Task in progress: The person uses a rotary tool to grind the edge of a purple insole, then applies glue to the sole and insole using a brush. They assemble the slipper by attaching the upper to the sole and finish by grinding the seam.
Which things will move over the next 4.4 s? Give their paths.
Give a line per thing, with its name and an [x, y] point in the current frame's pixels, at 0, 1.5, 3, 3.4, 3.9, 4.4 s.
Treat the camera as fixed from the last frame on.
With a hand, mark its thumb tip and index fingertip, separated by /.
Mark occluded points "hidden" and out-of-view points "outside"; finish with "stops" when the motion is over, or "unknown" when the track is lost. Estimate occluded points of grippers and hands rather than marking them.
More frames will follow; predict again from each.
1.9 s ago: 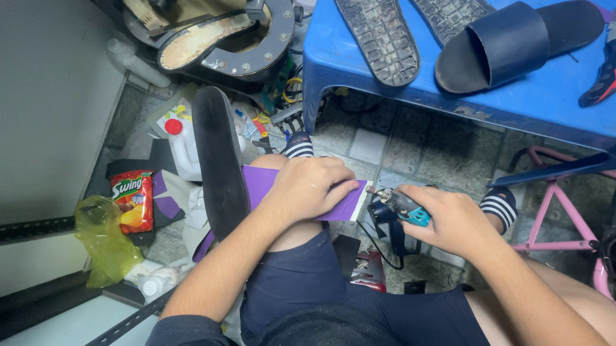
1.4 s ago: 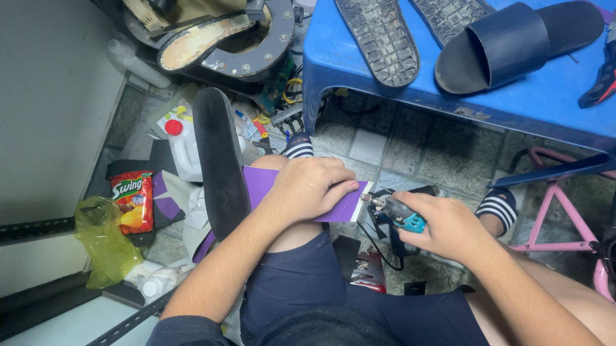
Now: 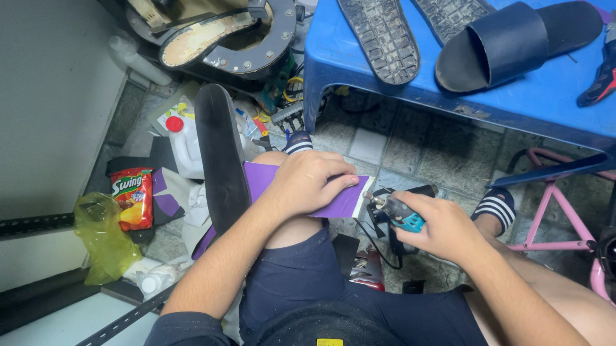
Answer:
teal rotary tool: [406, 217] [396, 229] [400, 221] [396, 224] stops
right hand: [399, 232]/[394, 197] [391, 243]/[384, 209] [395, 234]/[389, 200] [392, 237]/[387, 203] stops

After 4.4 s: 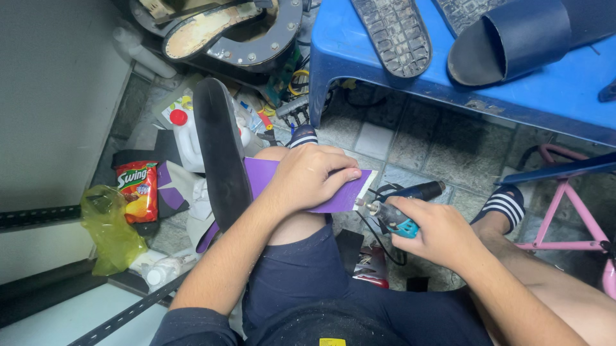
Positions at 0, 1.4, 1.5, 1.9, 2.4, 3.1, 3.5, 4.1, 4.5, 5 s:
teal rotary tool: [398, 222] [414, 206] [414, 205] [412, 209] [410, 209] [403, 218] [399, 242] [447, 177] [440, 156] [275, 87]
black insole with purple and navy strap: [221, 154] [221, 152] [221, 152] [222, 152] [221, 152] [219, 153] [216, 155] [253, 187] [243, 171] [179, 95]
left hand: [356, 174]/[354, 171] [357, 178]/[356, 176] [356, 179]/[355, 176] [357, 180]/[356, 177] [356, 179]/[357, 177] [354, 177]/[354, 175] [355, 171]/[350, 168] [405, 241]/[388, 208] [398, 224]/[385, 179] [248, 136]/[224, 106]
right hand: [395, 236]/[390, 203] [403, 220]/[403, 185] [404, 218]/[404, 182] [402, 222]/[402, 188] [400, 222]/[399, 189] [396, 231]/[392, 198] [399, 257]/[383, 228] [458, 155]/[455, 136] [456, 137]/[453, 116] [291, 145]/[296, 101]

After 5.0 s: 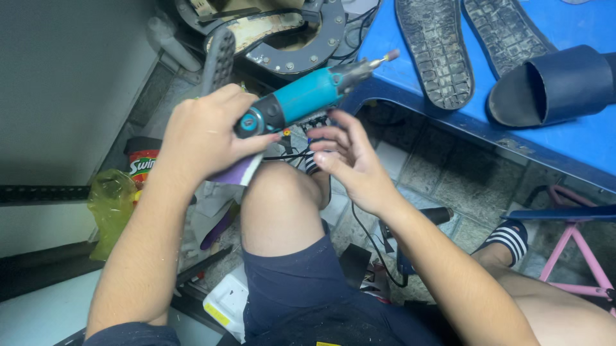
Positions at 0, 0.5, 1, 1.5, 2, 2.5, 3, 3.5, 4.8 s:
teal rotary tool: [308, 94] [245, 168] [243, 176] [241, 183] [239, 191] [239, 191] hidden hidden hidden
black insole with purple and navy strap: [216, 91] [193, 201] [216, 242] [195, 231] [208, 235] [198, 236] [204, 184] [197, 180] [313, 114]
dark blue heat gun: [414, 225] [414, 225] [416, 220] [397, 210] [321, 147] [265, 162] [277, 153] stops
blue plastic table: [501, 67] [501, 67] [501, 67] [501, 67] [501, 67] [501, 67] [501, 67] [501, 67] [600, 43]
left hand: [279, 141]/[258, 107] [240, 195]/[220, 186] [235, 215]/[222, 212] [236, 227]/[221, 224] [232, 198]/[220, 205] [230, 199]/[217, 197] [247, 162]/[243, 149] [301, 154]/[298, 151] [342, 45]/[339, 75]
right hand: [319, 155]/[327, 111] [436, 184]/[441, 171] [391, 249]/[406, 247] [378, 237]/[403, 238] [370, 165]/[376, 172] [288, 180]/[281, 177] [336, 217]/[330, 222] [298, 134]/[283, 135] outside

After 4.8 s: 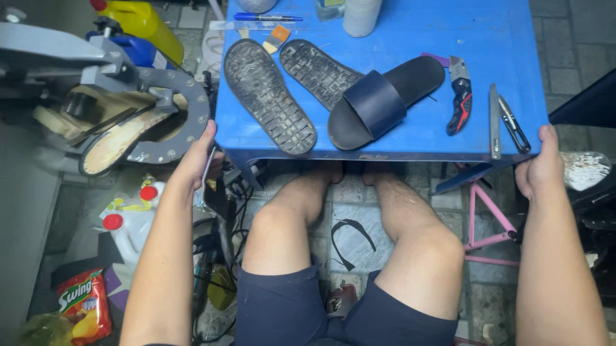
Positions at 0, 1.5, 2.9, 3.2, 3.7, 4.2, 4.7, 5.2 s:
black insole with purple and navy strap: [214, 187] [139, 293] [216, 186] [224, 188] [224, 198] [159, 170] [197, 163] [273, 200]
blue plastic table: [383, 67] [360, 147] stops
left hand: [212, 122]/[223, 145] [166, 209]/[172, 219] [313, 190]/[316, 170] [309, 166]/[314, 153] [190, 185]/[183, 173] [159, 215]/[141, 191] [206, 257]/[196, 241] [217, 288]/[159, 233]
right hand: [548, 127]/[534, 115] [458, 225]/[467, 206] [336, 198]/[343, 163] [359, 173]/[359, 161] [351, 181]/[362, 161] [313, 212]/[314, 195] [310, 215]/[298, 193] [284, 183]/[275, 151]

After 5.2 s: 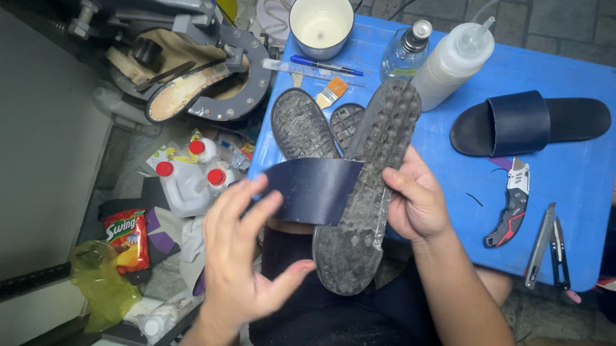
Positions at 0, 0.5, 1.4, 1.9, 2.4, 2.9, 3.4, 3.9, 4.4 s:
black insole with purple and navy strap: [368, 187] [365, 165] stops
white glue squeeze bottle: [450, 66] [450, 66] [472, 127] [462, 152] [461, 151] [462, 160] [459, 176] [477, 166] [467, 80]
left hand: [318, 265]/[281, 204] [285, 203]/[311, 162] [352, 178]/[351, 158] [355, 175]/[355, 156] [351, 171]/[354, 155] [351, 170]/[354, 155] [349, 170]/[353, 156] [350, 171]/[354, 156] [337, 111]/[332, 90]
right hand: [385, 174]/[376, 136] [393, 155]/[406, 131] [490, 137]/[469, 113] [460, 163]/[478, 143] [459, 162]/[480, 142] [460, 172]/[476, 153] [459, 187]/[470, 165] [493, 174]/[486, 154] [499, 83]/[438, 81]

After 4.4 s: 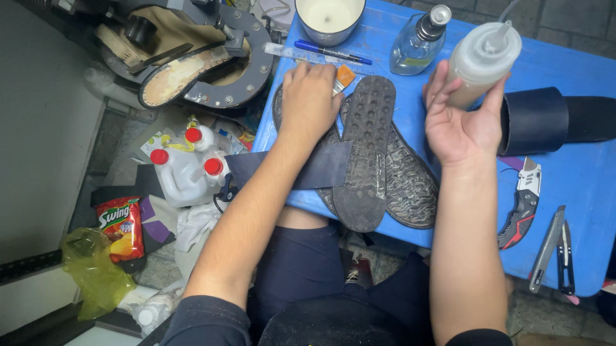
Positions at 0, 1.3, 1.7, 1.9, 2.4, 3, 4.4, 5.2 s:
small wooden brush with orange bristles: [340, 82] [455, 165] [419, 184] [403, 194] [399, 195] [403, 194] [428, 190] [411, 144]
left hand: [337, 96]/[332, 73] [354, 150]/[340, 119] [356, 153]/[343, 122] [358, 152]/[342, 124] stops
right hand: [512, 70]/[447, 66] [454, 168]/[455, 164] [412, 180]/[417, 171] [391, 194]/[399, 180] [388, 194]/[396, 181] [391, 191]/[395, 180] [417, 195]/[417, 180] [408, 160]/[409, 135]

